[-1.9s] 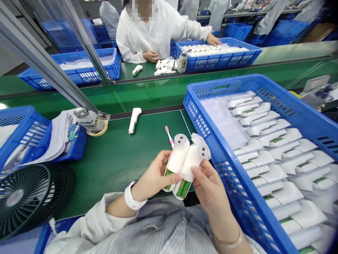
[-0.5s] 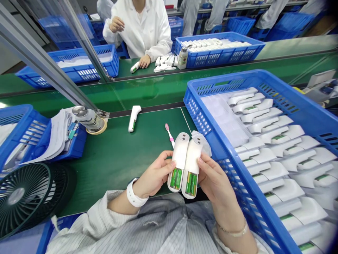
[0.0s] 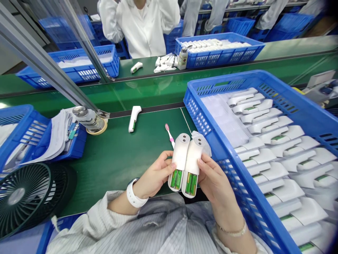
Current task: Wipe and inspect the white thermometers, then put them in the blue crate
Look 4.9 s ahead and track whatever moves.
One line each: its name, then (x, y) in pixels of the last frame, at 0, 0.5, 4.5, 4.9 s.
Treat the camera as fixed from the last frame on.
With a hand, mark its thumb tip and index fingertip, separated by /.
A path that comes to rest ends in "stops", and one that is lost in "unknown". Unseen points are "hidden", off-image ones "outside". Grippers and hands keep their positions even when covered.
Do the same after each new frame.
left hand: (177, 162)/(178, 157) (176, 169)/(179, 158) (303, 237)/(319, 226) (257, 161)/(270, 143)
right hand: (196, 158)/(190, 150) (200, 167)/(199, 150) outside outside

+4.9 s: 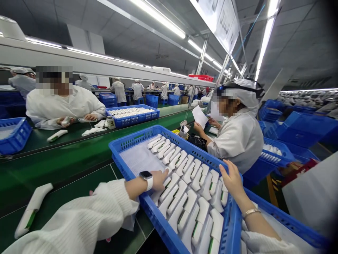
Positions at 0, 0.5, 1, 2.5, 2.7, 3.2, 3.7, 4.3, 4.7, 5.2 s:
white thermometer with green batteries: (158, 190) (160, 186) (134, 253) (94, 249) (96, 252) outside outside outside outside outside
white thermometer with green batteries: (168, 188) (169, 186) (111, 222) (101, 239) (99, 242) outside (101, 250) outside outside outside
left hand: (166, 189)/(169, 170) (169, 172)/(167, 166) outside/(127, 218) outside/(94, 221) outside/(96, 223) outside/(107, 226) outside/(101, 228) outside/(93, 227) outside/(92, 227) outside/(82, 226)
right hand: (219, 166)/(220, 160) (220, 184)/(216, 174) (133, 224)/(116, 227) (104, 248)/(114, 214) (101, 253)/(113, 215) (125, 228)/(109, 237) (112, 240)/(115, 214) (100, 248)/(112, 214) outside/(111, 216) outside/(94, 221)

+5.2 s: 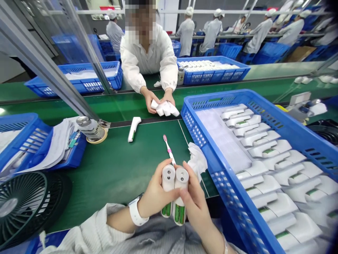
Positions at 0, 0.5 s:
white thermometer with green batteries: (168, 189) (145, 173)
white thermometer with green batteries: (181, 194) (155, 173)
left hand: (182, 188)/(171, 160) (155, 162)/(147, 148)
right hand: (179, 183)/(182, 163) (177, 154)/(178, 147)

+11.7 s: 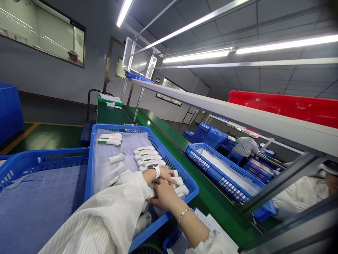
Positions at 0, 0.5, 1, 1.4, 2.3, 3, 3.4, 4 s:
pair of white thermometers: (177, 183) (178, 184) (169, 181) (164, 181) (162, 181) (166, 187) (175, 194) (175, 194)
right hand: (148, 202)/(154, 190) (157, 193)/(161, 187) (160, 188)/(162, 183) (164, 186)/(165, 182) (167, 182)/(165, 177) (182, 183)/(177, 175) unknown

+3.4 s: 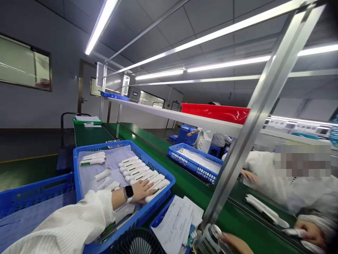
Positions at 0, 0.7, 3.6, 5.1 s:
left hand: (146, 203)/(157, 192) (186, 184)/(191, 173) (115, 173)/(113, 171) unknown

